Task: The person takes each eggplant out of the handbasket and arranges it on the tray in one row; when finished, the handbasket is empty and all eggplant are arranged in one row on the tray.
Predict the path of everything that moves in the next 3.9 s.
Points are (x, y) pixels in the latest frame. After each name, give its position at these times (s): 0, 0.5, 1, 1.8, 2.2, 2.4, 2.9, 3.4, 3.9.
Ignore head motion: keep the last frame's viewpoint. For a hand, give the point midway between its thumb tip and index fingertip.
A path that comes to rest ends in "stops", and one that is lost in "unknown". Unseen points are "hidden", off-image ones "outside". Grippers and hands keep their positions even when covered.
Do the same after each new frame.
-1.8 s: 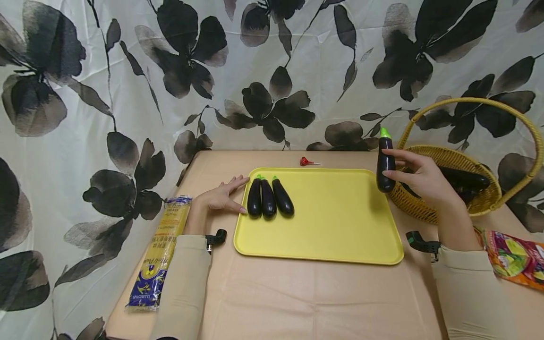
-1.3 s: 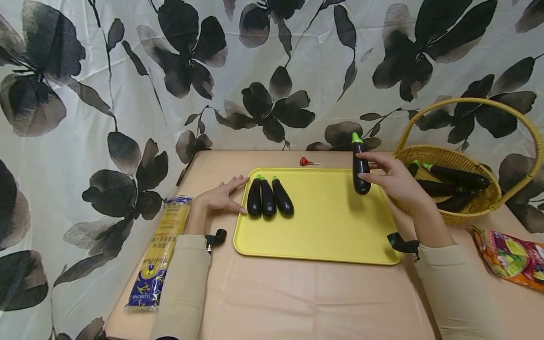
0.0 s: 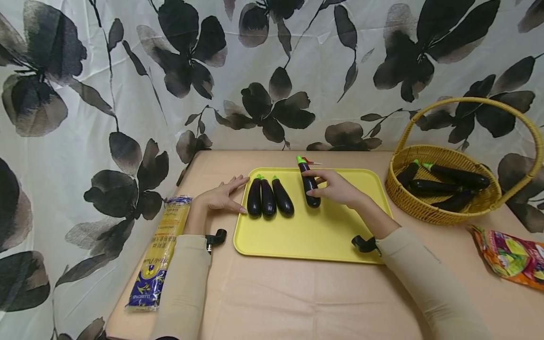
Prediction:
dark purple eggplant with green stem: (309, 184) (302, 194) (301, 197) (296, 199) stops
right hand: (304, 184) (296, 194) (293, 196) (289, 196) (292, 191) (297, 184) (329, 165) (373, 150) (407, 150)

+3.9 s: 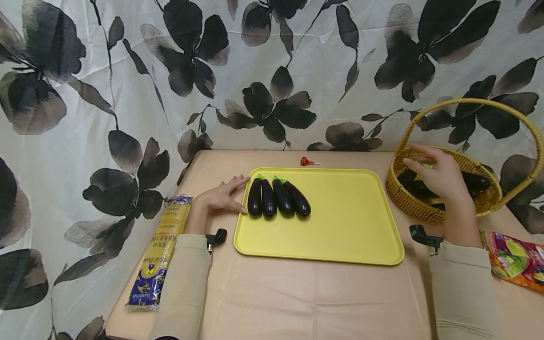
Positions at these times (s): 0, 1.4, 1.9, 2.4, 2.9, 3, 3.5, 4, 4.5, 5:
dark purple eggplant with green stem: (422, 189) hidden (427, 191) (427, 186) (425, 183) (424, 182) (417, 177) (411, 175) (407, 170) (390, 170)
dark purple eggplant with green stem: (471, 180) (471, 180) (458, 172) (457, 161) (454, 165) (454, 163) hidden hidden hidden hidden

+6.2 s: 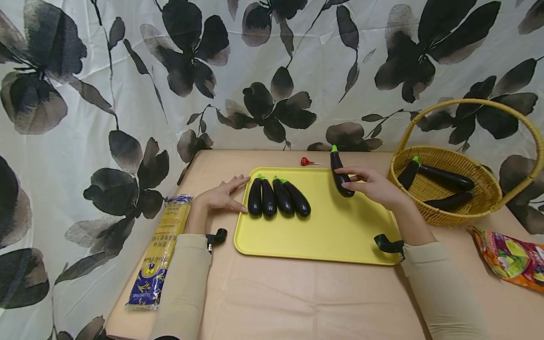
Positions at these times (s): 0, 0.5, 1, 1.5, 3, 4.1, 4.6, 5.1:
dark purple eggplant with green stem: (340, 174) (325, 187) (320, 193) (314, 193) (310, 200) stops
right hand: (339, 179) (322, 192) (316, 198) (311, 200) (333, 171) (395, 151) (408, 166) (410, 175)

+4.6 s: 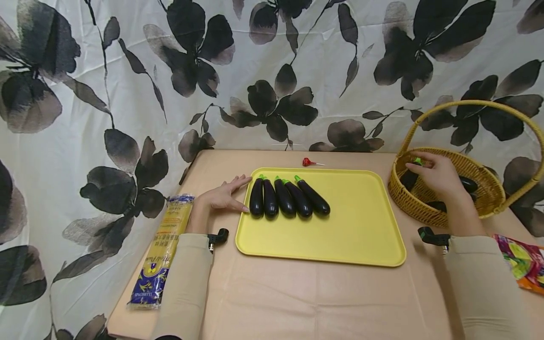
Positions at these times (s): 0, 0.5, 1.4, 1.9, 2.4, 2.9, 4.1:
dark purple eggplant with green stem: (410, 178) (410, 178) (413, 168) (415, 164) (423, 158) (417, 154) (379, 160)
right hand: (410, 156) (411, 165) (405, 165) (408, 160) (418, 148) (410, 147) (371, 155)

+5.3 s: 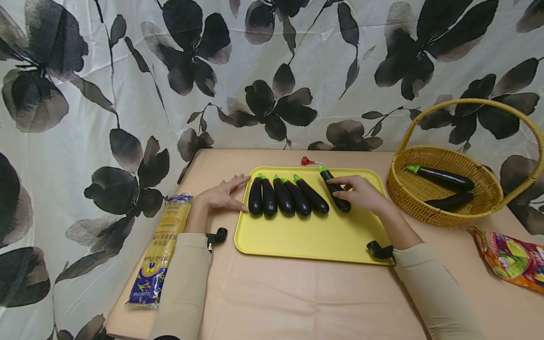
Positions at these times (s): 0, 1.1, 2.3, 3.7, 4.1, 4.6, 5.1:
dark purple eggplant with green stem: (444, 178) (444, 178) (444, 178) (444, 178) (433, 173) (427, 175) (426, 174)
right hand: (330, 187) (323, 193) (362, 160) (426, 163) (432, 167) (429, 172) (430, 173)

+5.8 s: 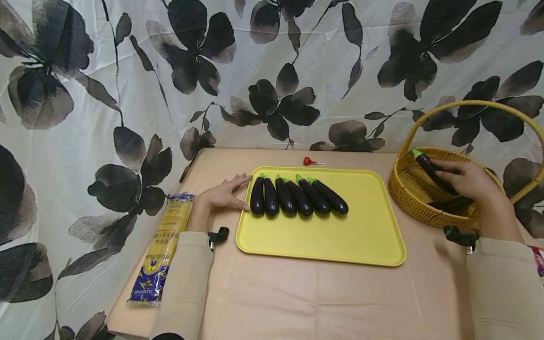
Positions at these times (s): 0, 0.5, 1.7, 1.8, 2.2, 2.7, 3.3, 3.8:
dark purple eggplant with green stem: (435, 173) (426, 172) (392, 169) (388, 170) (377, 174) (365, 176) (354, 186) (349, 193)
right hand: (436, 164) (426, 163) (393, 165) (389, 166) (375, 170) (362, 175) (349, 184) (344, 192)

